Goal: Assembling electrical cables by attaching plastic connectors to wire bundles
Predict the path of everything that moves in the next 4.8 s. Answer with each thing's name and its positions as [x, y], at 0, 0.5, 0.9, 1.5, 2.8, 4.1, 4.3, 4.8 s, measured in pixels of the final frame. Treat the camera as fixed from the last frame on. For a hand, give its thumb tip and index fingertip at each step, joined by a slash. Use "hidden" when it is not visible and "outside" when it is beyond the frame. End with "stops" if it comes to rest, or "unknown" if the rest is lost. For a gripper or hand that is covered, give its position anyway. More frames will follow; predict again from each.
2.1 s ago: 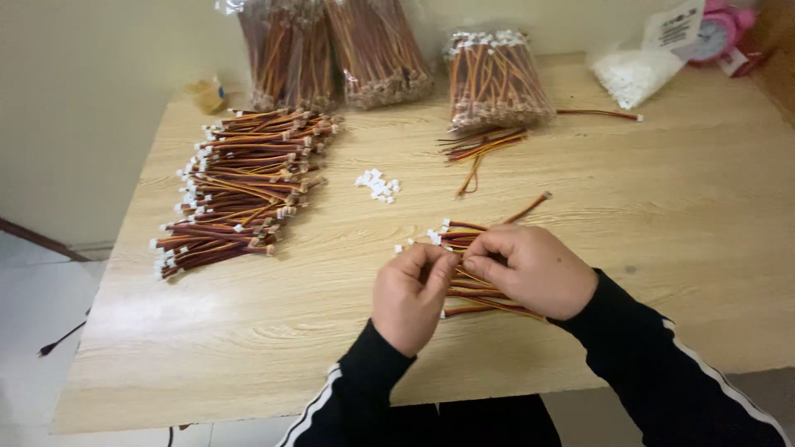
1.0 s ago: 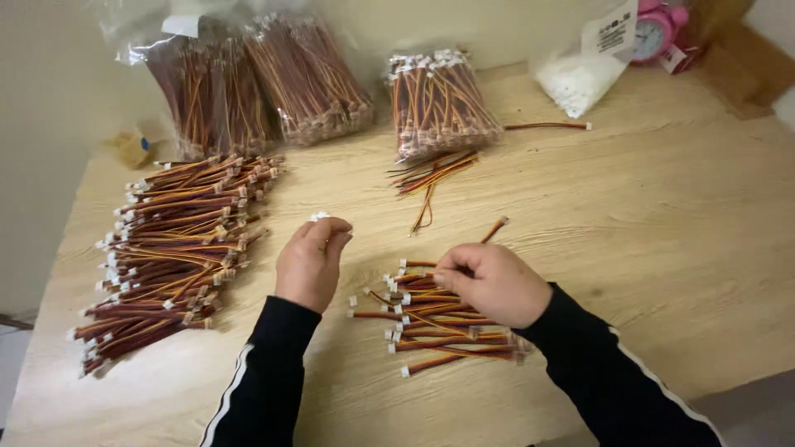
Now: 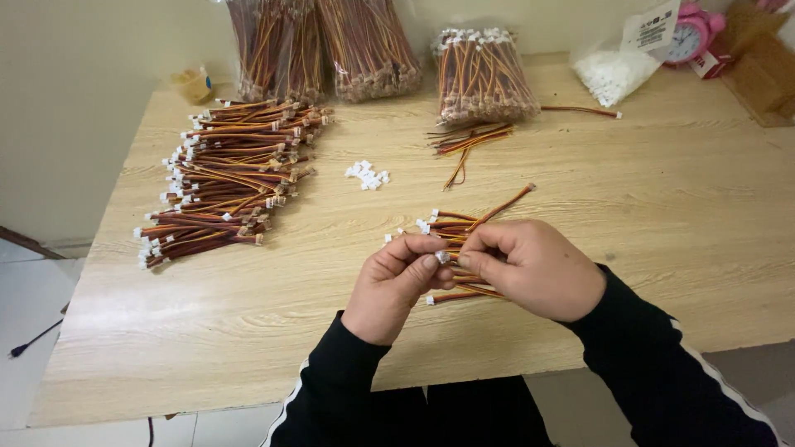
left hand: [432, 257]/[441, 245] [430, 258]/[440, 244] [433, 257]/[442, 243] [437, 255]/[444, 240] [432, 254]/[440, 240] [427, 247]/[434, 230] stops
right hand: [468, 260]/[466, 269] [465, 259]/[466, 267] [469, 255]/[472, 261] [469, 248]/[480, 261] [461, 246]/[479, 256] [467, 239]/[469, 246] [465, 243]/[473, 251] [466, 241]/[474, 252]

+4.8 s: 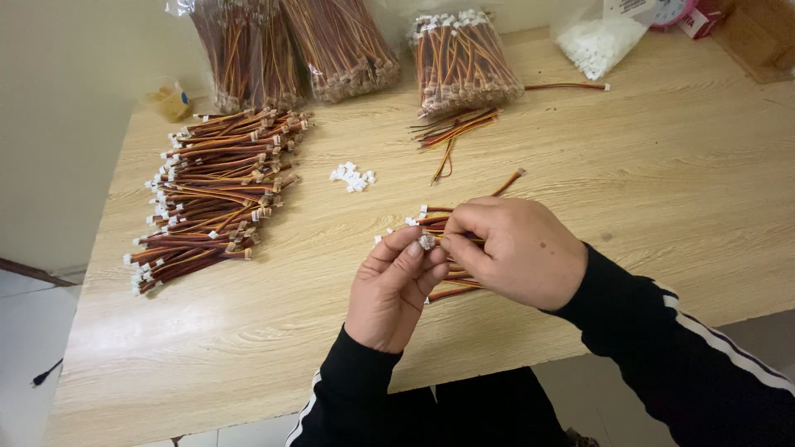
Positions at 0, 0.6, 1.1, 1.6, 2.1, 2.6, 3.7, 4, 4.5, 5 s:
red, orange and brown wire cable: [440, 241] [442, 243] [443, 246] [442, 246] [441, 245] [436, 241] [437, 243] [436, 244] [441, 252] [463, 229]
left hand: [415, 248]/[420, 232] [420, 249]/[424, 233] [421, 251]/[425, 237] [425, 254]/[429, 239] [422, 250]/[426, 236] [422, 249]/[426, 237] [420, 248]/[424, 231] [418, 248]/[422, 232] [430, 259]/[432, 256] [434, 235]/[434, 228]
right hand: [450, 240]/[460, 249] [453, 240]/[461, 248] [452, 242]/[463, 251] [454, 244]/[465, 251] [452, 245]/[453, 249] [444, 238]/[454, 248] [445, 249]/[449, 250] [446, 249]/[449, 253] [443, 255]/[453, 260] [458, 193]/[461, 194]

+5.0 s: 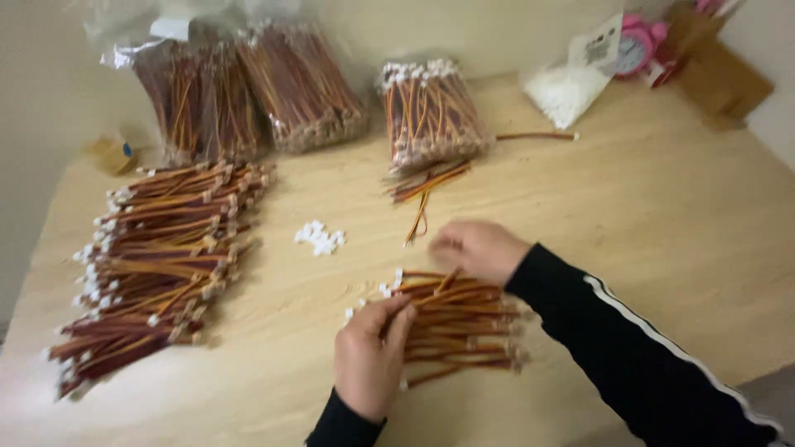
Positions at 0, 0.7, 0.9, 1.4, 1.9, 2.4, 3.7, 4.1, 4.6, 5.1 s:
red, orange and brown wire cable: hidden hidden hidden [433, 170] [419, 392] [441, 366] [406, 342] [404, 332] [420, 286] [417, 285]
wire cable with splayed ends: hidden [436, 192] [434, 187] [443, 215] stops
wire cable with splayed ends: hidden [428, 198] [430, 192] [431, 226] stops
left hand: [409, 311]/[409, 301] [406, 327]/[407, 305] [402, 337]/[404, 316] [400, 368]/[398, 348] [429, 411]/[420, 366] [438, 386]/[453, 372] [400, 352]/[400, 348] [402, 341]/[401, 338] [323, 262]/[316, 250] [323, 256]/[311, 249]
right hand: [433, 255]/[437, 252] [469, 196]/[469, 187] [465, 197]/[468, 188] [468, 175]/[462, 170] [443, 386]/[436, 375] [448, 366]/[446, 368] [421, 341]/[421, 347] [412, 329]/[411, 331] [429, 284]/[427, 289] [427, 284]/[427, 290]

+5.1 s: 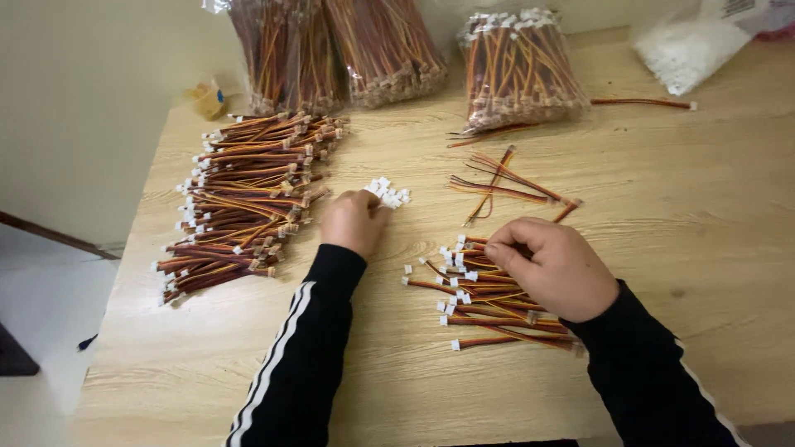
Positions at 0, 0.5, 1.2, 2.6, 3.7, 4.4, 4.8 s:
red, orange and brown wire cable: [481, 248] [474, 275] [475, 292] [484, 290] stops
small white plastic connector: hidden [447, 266] [457, 288] [467, 283] [474, 286] stops
left hand: [386, 212]/[375, 204] [445, 271]/[445, 255] [445, 292]/[453, 276] [456, 285]/[461, 269] stops
right hand: [492, 248]/[491, 255] [488, 277]/[486, 286] [490, 304]/[496, 311] [493, 290]/[510, 299] [493, 289]/[507, 299] [501, 296]/[508, 300] [497, 297]/[507, 299]

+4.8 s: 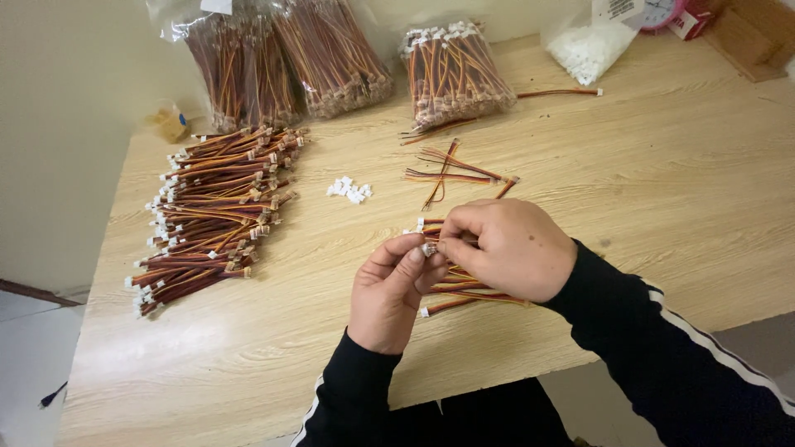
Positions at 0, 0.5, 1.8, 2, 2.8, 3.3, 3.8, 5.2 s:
red, orange and brown wire cable: [439, 247] [439, 245] [437, 248] [435, 249] [433, 256] [435, 260] [420, 255] [417, 249]
small white plastic connector: [427, 250] [429, 246] [426, 249] [424, 250] [423, 257] [427, 259] [411, 254] [411, 248]
left hand: [417, 252]/[421, 238] [420, 250]/[423, 237] [416, 252]/[420, 239] [417, 254]/[417, 241] [421, 269]/[418, 252] [423, 269]/[422, 255] [406, 262]/[409, 246] [403, 247]/[411, 237]
right hand: [444, 247]/[453, 250] [443, 243]/[454, 246] [446, 247]/[452, 254] [445, 248]/[450, 251] [446, 257]/[456, 265] [441, 259]/[454, 258] [424, 255]/[428, 261] [423, 246]/[427, 256]

